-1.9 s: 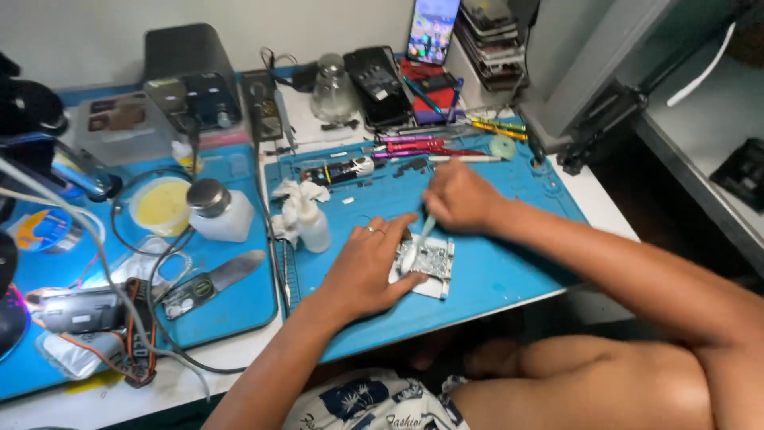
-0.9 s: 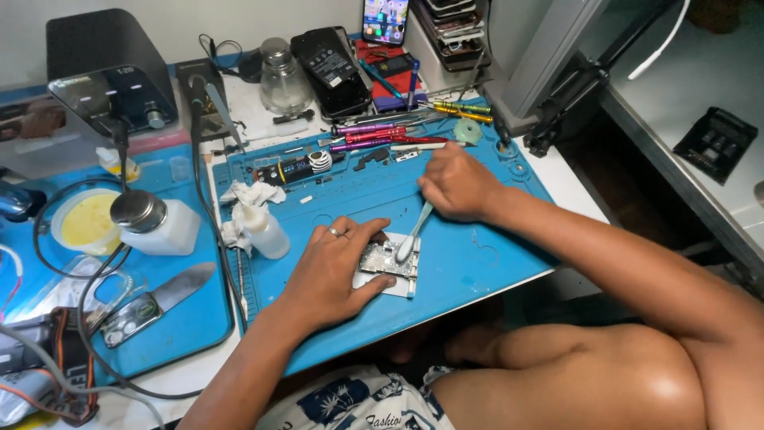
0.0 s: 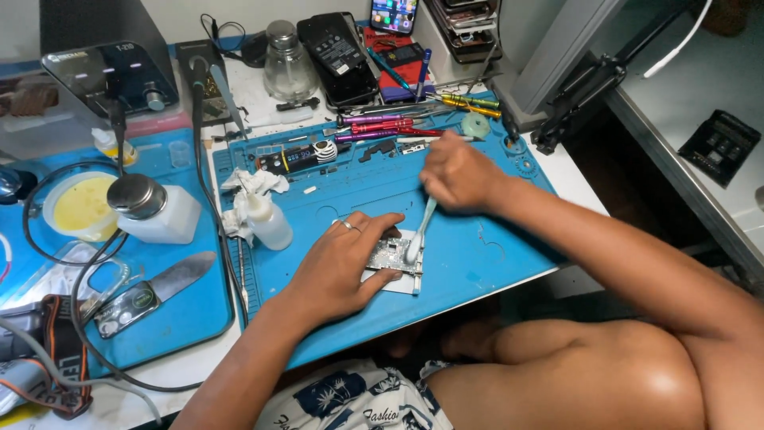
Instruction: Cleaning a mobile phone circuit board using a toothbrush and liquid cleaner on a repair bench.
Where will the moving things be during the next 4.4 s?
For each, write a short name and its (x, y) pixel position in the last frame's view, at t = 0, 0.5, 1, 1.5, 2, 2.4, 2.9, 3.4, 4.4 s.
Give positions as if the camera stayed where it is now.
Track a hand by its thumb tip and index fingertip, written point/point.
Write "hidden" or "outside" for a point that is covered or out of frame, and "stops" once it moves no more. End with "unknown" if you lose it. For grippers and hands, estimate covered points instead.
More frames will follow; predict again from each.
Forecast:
pale green toothbrush: (430, 210) (421, 239) (419, 191) (403, 234) (463, 175) (450, 181) (434, 173) stops
clear squeeze bottle with nozzle: (267, 222) (267, 222) (267, 222) (267, 222) (267, 222) (267, 222) (267, 222) (281, 215) (476, 267)
left hand: (392, 275)/(398, 220) (393, 274)/(399, 218) (396, 292)/(399, 215) (391, 294)/(366, 227) (390, 274)/(377, 240) (391, 274)/(376, 237) (393, 279)/(367, 247) (391, 279)/(369, 237) (385, 279)/(364, 243)
right hand: (421, 181)/(439, 187) (408, 204)/(429, 207) (415, 162)/(438, 169) (396, 195)/(419, 208) (466, 144)/(489, 185) (457, 157)/(481, 192) (332, 219)/(317, 172) (294, 235)/(266, 200) (488, 287)/(481, 259)

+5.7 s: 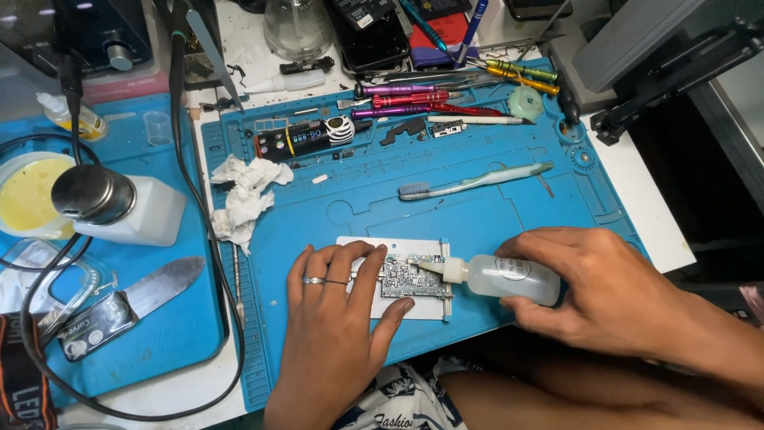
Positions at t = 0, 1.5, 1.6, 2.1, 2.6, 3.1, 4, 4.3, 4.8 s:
clear squeeze bottle with nozzle: (499, 276) (519, 298) (521, 296) (516, 300) (530, 298) (537, 298) (547, 298) stops
right hand: (513, 302)/(506, 265) (527, 319)/(520, 287) (529, 319)/(524, 287) (527, 320)/(516, 288) (540, 319)/(530, 289) (545, 320)/(537, 290) (558, 321)/(546, 287) stops

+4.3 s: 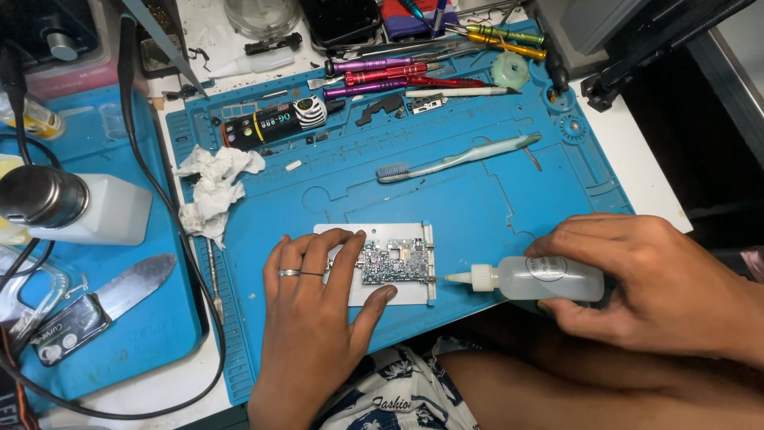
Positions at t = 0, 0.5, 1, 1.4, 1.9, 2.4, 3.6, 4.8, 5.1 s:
clear squeeze bottle with nozzle: (535, 278) (535, 278) (518, 273) (519, 272) (526, 269) (534, 266) (562, 274) (565, 281) (565, 281)
right hand: (544, 301)/(538, 268) (545, 301)/(536, 266) (527, 297)/(514, 251) (529, 294)/(516, 250) (535, 295)/(522, 245) (546, 291)/(533, 240) (567, 297)/(566, 249) (571, 307)/(565, 257) (569, 307)/(565, 257)

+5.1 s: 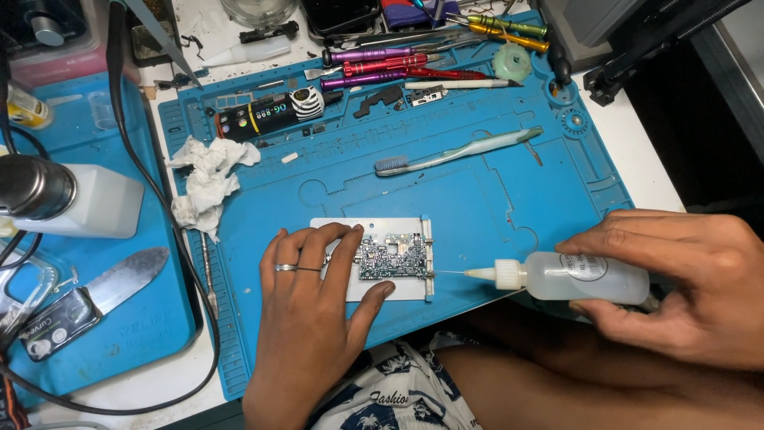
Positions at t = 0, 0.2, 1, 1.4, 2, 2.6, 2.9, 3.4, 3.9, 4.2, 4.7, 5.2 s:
clear squeeze bottle with nozzle: (567, 276) (567, 276) (548, 256) (552, 250) (552, 254) (553, 260) (542, 264) (529, 261) (508, 255) (492, 253) (491, 253) (492, 266)
right hand: (570, 302)/(568, 251) (571, 301)/(569, 252) (553, 282)/(548, 233) (555, 275)/(548, 227) (557, 278)/(552, 223) (557, 287)/(554, 228) (552, 293)/(540, 230) (534, 289)/(522, 230) (515, 282)/(502, 226) (498, 278)/(484, 228) (497, 274)/(483, 230) (499, 288)/(485, 239)

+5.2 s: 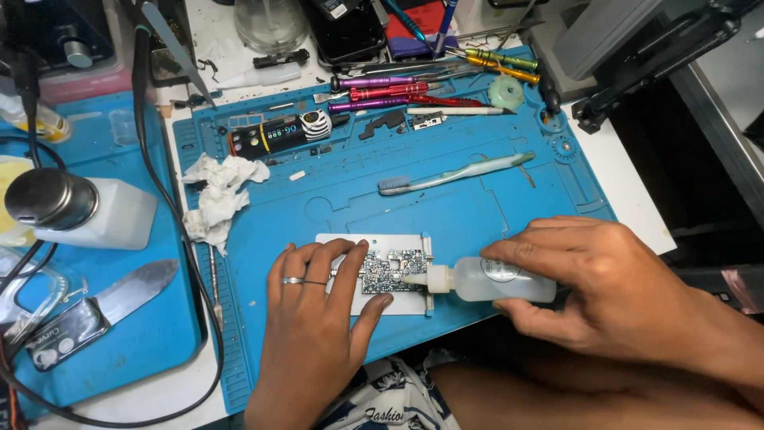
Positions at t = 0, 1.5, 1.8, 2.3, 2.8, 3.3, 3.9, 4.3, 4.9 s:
clear squeeze bottle with nozzle: (491, 279) (511, 267) (511, 266) (521, 266) (535, 273) (534, 275) (537, 275) (538, 274) (532, 249)
right hand: (497, 301)/(484, 254) (518, 286)/(506, 242) (519, 285)/(505, 241) (526, 288)/(519, 242) (541, 296)/(535, 247) (542, 296)/(534, 249) (546, 297)/(534, 248) (546, 298)/(536, 248) (544, 283)/(534, 227)

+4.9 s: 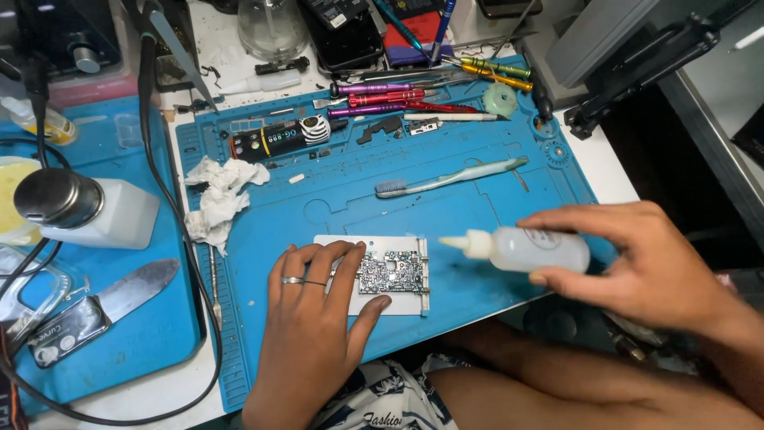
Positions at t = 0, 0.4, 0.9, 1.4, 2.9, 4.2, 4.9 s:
pale green toothbrush: (451, 178) (451, 178) (451, 178) (451, 178) (454, 248) (429, 205) (412, 203)
clear squeeze bottle with nozzle: (525, 250) (493, 125) (227, 126) (121, 307) (107, 347) stops
left hand: (385, 299)/(362, 250) (387, 298)/(371, 247) (389, 300)/(368, 252) (385, 288)/(372, 257) (390, 296)/(357, 249) (391, 301)/(363, 225) (387, 306)/(365, 240)
right hand: (537, 282)/(527, 228) (484, 165)/(473, 109) (210, 180)/(202, 118) (118, 363)/(65, 303) (465, 248)/(474, 240) (426, 158)/(452, 184) (407, 155)/(440, 187)

